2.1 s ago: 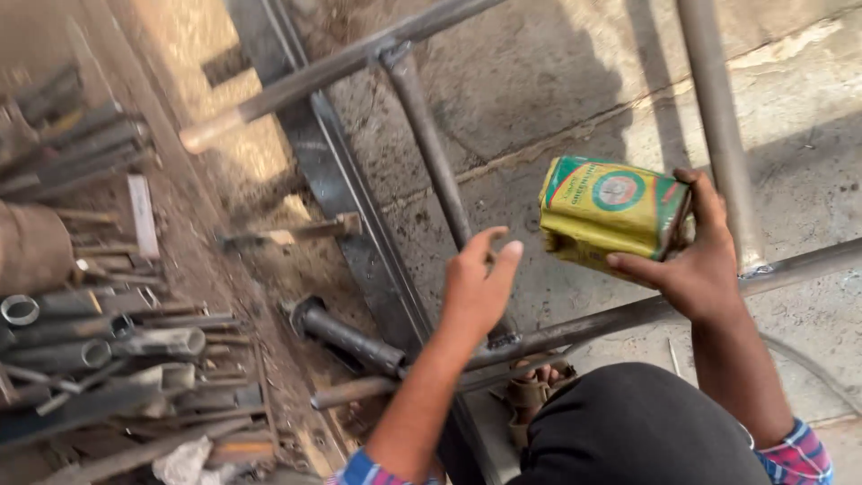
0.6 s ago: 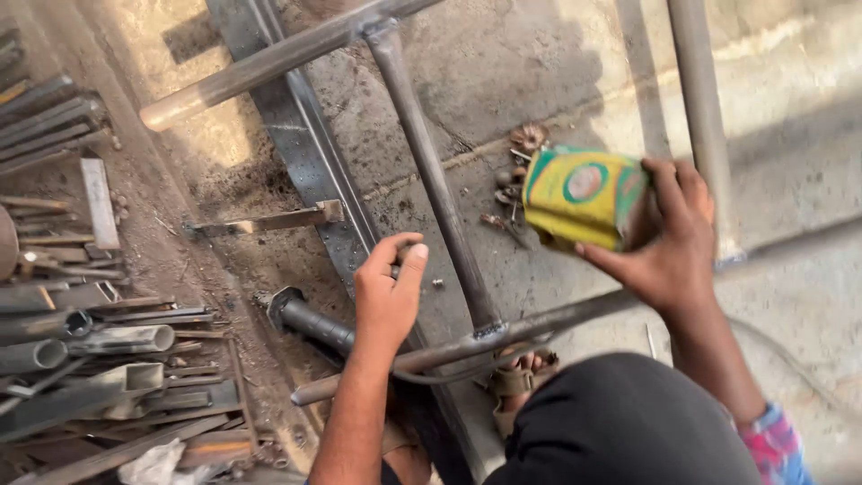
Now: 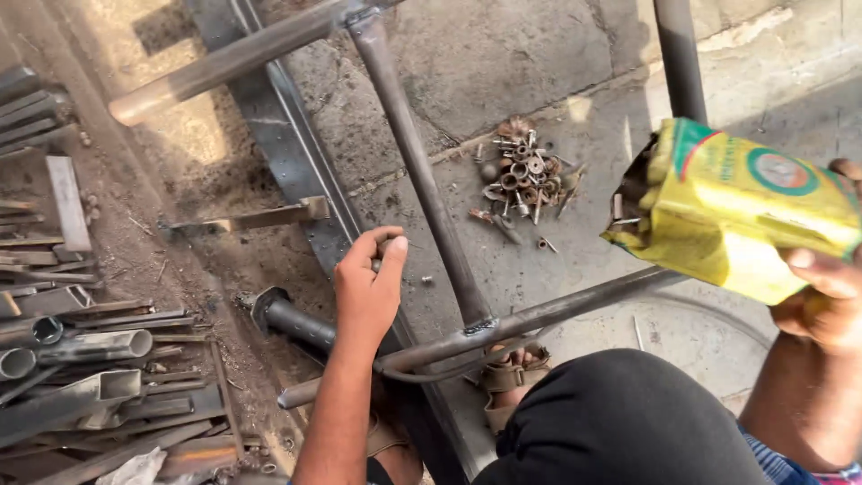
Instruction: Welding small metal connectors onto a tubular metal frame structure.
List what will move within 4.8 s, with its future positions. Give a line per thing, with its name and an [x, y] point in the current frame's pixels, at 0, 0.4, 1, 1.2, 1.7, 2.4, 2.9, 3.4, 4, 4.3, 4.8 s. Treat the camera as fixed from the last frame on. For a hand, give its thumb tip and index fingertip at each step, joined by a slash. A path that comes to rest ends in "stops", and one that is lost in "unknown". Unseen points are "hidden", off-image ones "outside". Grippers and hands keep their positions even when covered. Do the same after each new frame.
yellow and green tin can: [734, 209] [741, 218] [594, 206] [630, 202] [731, 199] [814, 264] [745, 244] [629, 178] [772, 177] [776, 218] [759, 226]
small dark metal connector: [385, 249] [444, 252] [416, 264] [406, 252] [395, 250] [415, 258] [432, 266] [425, 257] [418, 260] [420, 262] [461, 275]
left hand: [402, 239]/[399, 230] [461, 247]/[455, 237] [432, 254]/[429, 246] [424, 250]/[423, 241] [415, 245]/[413, 237] [435, 248]/[431, 242] [456, 260]/[452, 252] [448, 249]/[445, 242] [441, 250]/[438, 243] [443, 253]/[440, 245] [484, 269]/[482, 260]
right hand: [776, 256]/[817, 189] [813, 270]/[828, 203] [599, 250]/[670, 160] [627, 254]/[705, 167] [797, 238]/[806, 192] [827, 270]/[822, 228] [819, 255]/[780, 182] [613, 224]/[688, 138] outside/[833, 155] outside/[835, 161] [836, 219]/[776, 175]

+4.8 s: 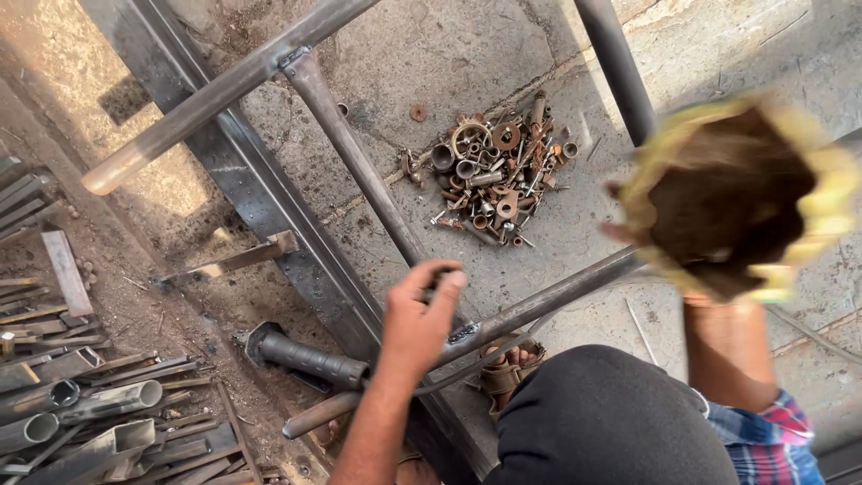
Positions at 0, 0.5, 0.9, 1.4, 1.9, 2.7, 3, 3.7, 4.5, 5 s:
yellow and green tin can: [734, 199] [524, 261] [275, 266] [318, 291] [297, 278] [435, 60] [423, 75] stops
short steel pipe ring: [442, 156] [442, 156] [442, 156] [442, 156] [412, 150] [568, 257] [564, 259] [342, 292] [348, 307] [321, 306]
left hand: [455, 276]/[455, 267] [476, 286]/[490, 275] [225, 322]/[236, 298] [272, 318]/[282, 303] [254, 310]/[258, 293] [409, 75]/[388, 89] [479, 223]/[461, 211] [329, 276]/[344, 282] [336, 290]/[351, 299] [306, 286]/[328, 295]
right hand: [808, 185]/[742, 143] [606, 209]/[552, 215] [466, 179]/[457, 138] [485, 93]/[474, 63] [447, 153]/[429, 125] [594, 239]/[570, 225] [580, 247]/[559, 233] [568, 203]/[564, 207] [511, 210]/[517, 202] [532, 232]/[539, 222]

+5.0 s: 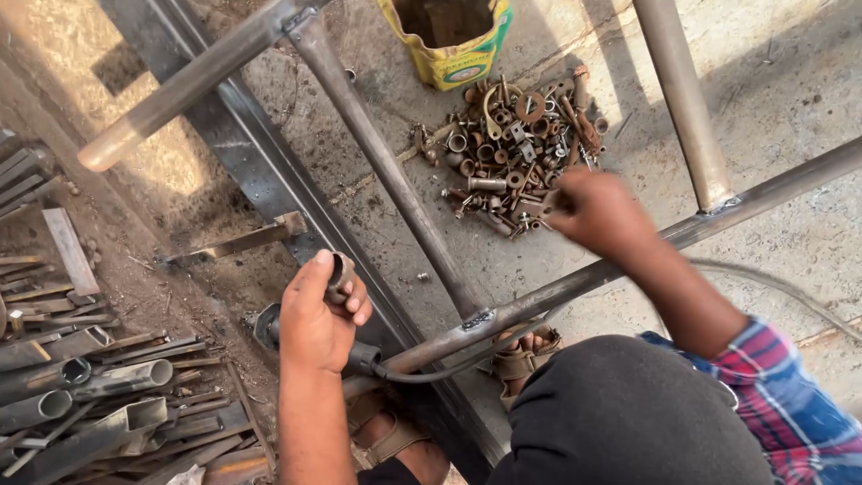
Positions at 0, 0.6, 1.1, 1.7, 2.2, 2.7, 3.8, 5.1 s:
short steel pipe ring: [337, 273] [394, 254] [393, 243] [386, 224] [178, 221] [139, 177] [126, 179] hidden
dark metal pipe sleeve: hidden hidden [599, 169] [583, 157] hidden hidden [607, 206] [527, 23]
left hand: [321, 256]/[343, 266] [385, 246]/[393, 255] [390, 243]/[397, 235] [372, 227]/[377, 213] [151, 231]/[155, 220] [115, 189]/[112, 178] [96, 176]/[109, 166] [442, 271]/[440, 272]
right hand: [553, 216]/[560, 206] [503, 171]/[493, 161] [582, 179]/[586, 166] [559, 157]/[567, 143] [595, 184]/[604, 171] [639, 172]/[648, 186] [588, 210]/[593, 189] [522, 56]/outside

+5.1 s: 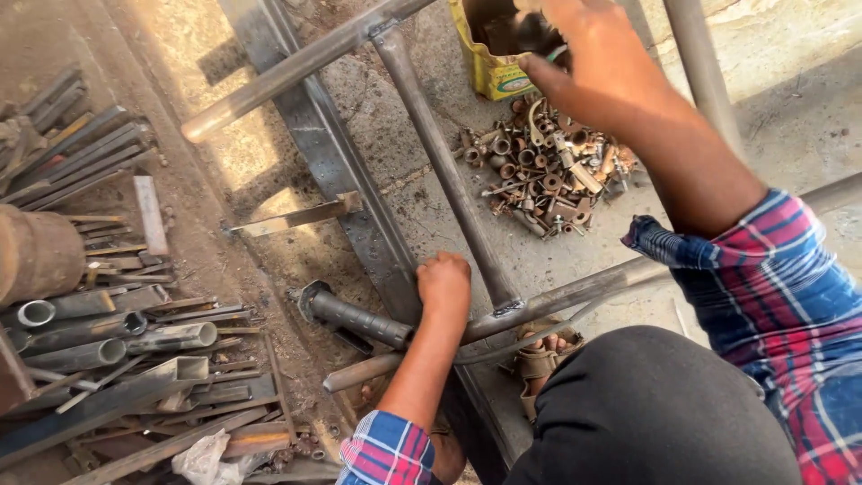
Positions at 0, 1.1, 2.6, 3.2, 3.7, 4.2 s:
short rusty pipe ring: hidden [569, 161] [540, 210] [523, 236] [220, 219] hidden
left hand: [453, 268]/[451, 269] [444, 259]/[446, 233] [491, 228]/[497, 212] [512, 235]/[522, 217] [218, 231]/[209, 209] [77, 208]/[93, 199]
right hand: [531, 61]/outside [583, 183]/[575, 166] [552, 203]/[537, 199] [545, 226]/[534, 221] unknown

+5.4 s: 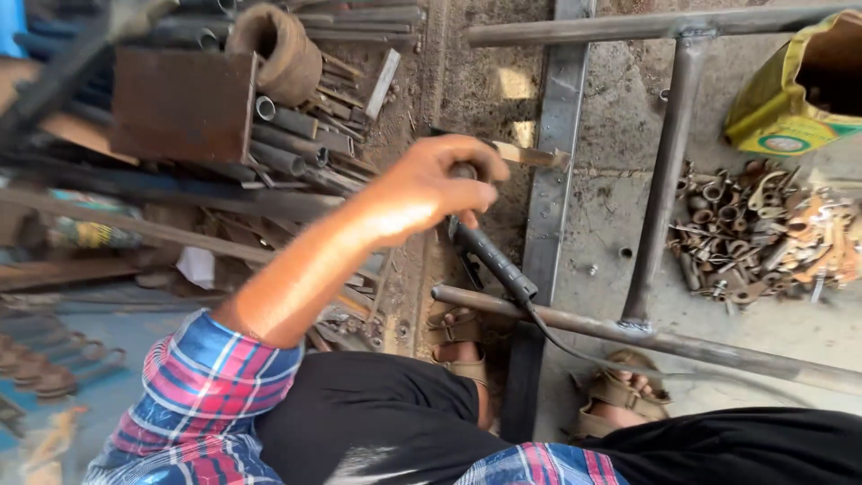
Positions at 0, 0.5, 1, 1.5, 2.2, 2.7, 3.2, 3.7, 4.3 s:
black welding electrode holder with cable: [488, 253] [488, 253] [488, 253] [457, 201] outside outside [786, 455] [840, 461] [848, 457]
thin grey welding rod: hidden [392, 191] [400, 174] [408, 160] [614, 107] outside outside [848, 208] [799, 236]
left hand: [493, 199]/[505, 178] [378, 187]/[388, 184] [372, 190]/[374, 210] [405, 205]/[406, 230] unknown

